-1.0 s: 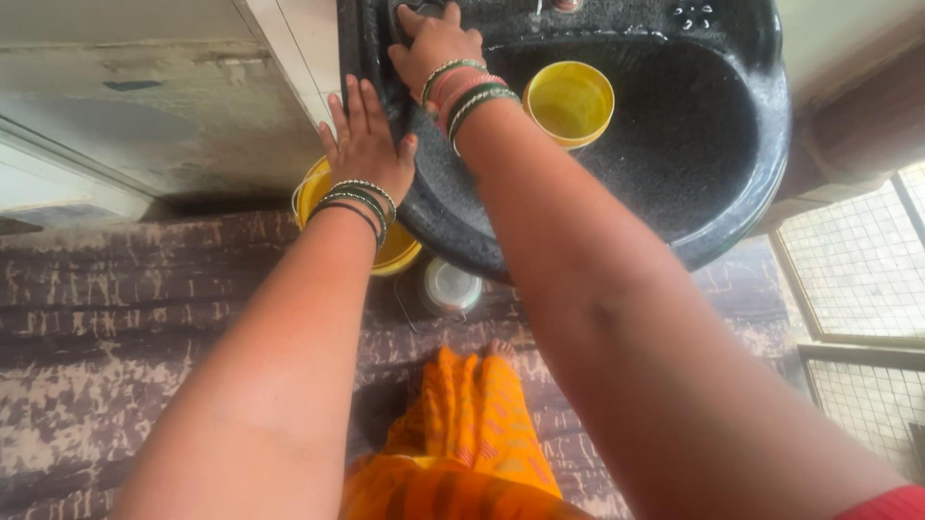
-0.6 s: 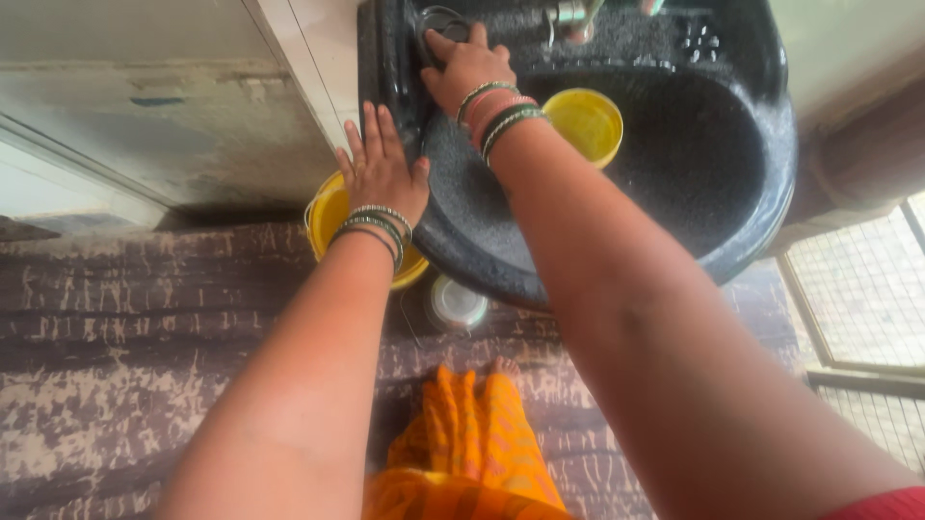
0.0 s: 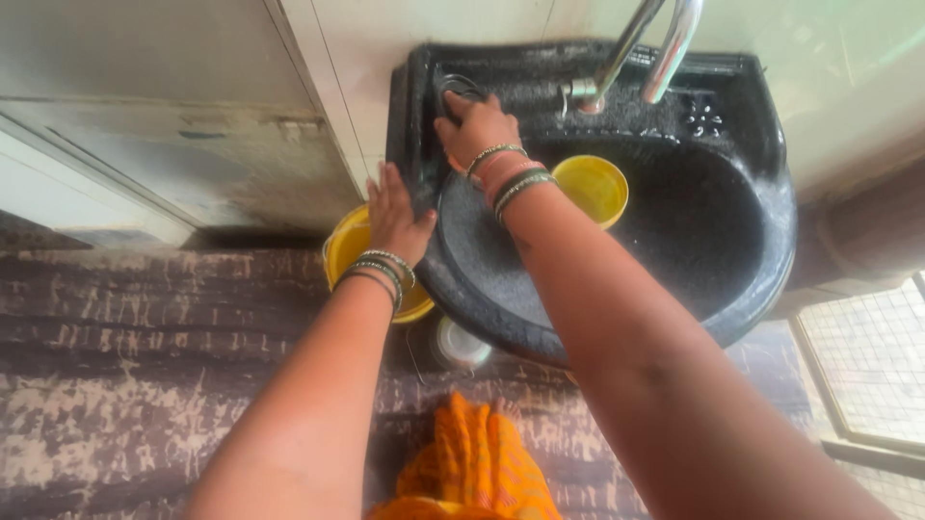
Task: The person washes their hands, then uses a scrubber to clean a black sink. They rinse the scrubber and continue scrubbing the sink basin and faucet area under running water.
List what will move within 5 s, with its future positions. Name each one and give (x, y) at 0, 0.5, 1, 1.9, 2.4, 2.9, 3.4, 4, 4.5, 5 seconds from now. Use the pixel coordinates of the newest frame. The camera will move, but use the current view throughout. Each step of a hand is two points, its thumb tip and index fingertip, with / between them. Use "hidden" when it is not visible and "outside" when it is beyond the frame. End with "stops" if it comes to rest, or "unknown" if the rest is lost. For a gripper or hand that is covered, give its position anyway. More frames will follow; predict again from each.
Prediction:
dark scrub brush with orange bristles: (460, 104) (400, 82) (383, 95) (385, 79) (488, 99) (473, 123) (465, 152) (471, 155) (469, 144) (468, 175)
left hand: (435, 209)/(388, 159) (429, 214)/(381, 172) (424, 215)/(379, 177) (422, 214)/(375, 180) (423, 152)/(396, 123) (425, 165)/(417, 116) (427, 177)/(422, 112) (426, 173)/(422, 117) (436, 181)/(413, 123) (427, 171)/(420, 135)
right hand: (435, 130)/(439, 92) (401, 120)/(412, 102) (389, 152)/(403, 125) (380, 114)/(373, 72) (453, 123)/(470, 88) (459, 155)/(463, 117) (442, 189)/(453, 147) (442, 186)/(458, 142) (441, 176)/(457, 130) (445, 207)/(454, 162)

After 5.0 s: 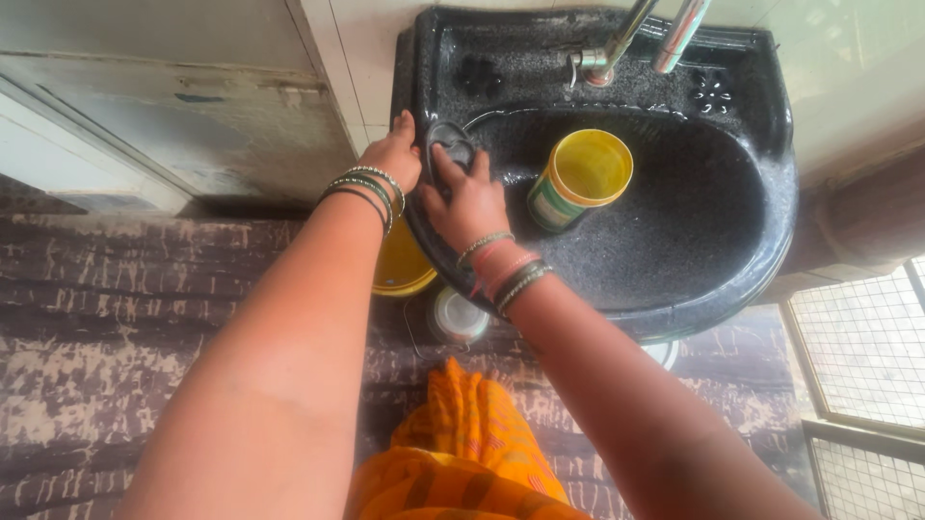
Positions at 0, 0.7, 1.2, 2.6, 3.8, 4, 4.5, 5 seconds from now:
dark scrub brush with orange bristles: (449, 156) (439, 161) (435, 151) (449, 174) (465, 182) (477, 210) (552, 259) (601, 269)
left hand: (409, 150)/(402, 111) (424, 125)/(389, 126) (433, 130)/(386, 122) (423, 123)/(393, 121) (450, 142)/(403, 123) (463, 153)/(421, 123) (495, 189)/(466, 153) (503, 201)/(468, 160)
right hand: (425, 189)/(436, 142) (419, 202)/(416, 158) (428, 201)/(425, 152) (447, 217)/(433, 174) (444, 211)/(448, 165) (472, 240)/(466, 201) (526, 265)/(528, 248) (565, 272)/(584, 266)

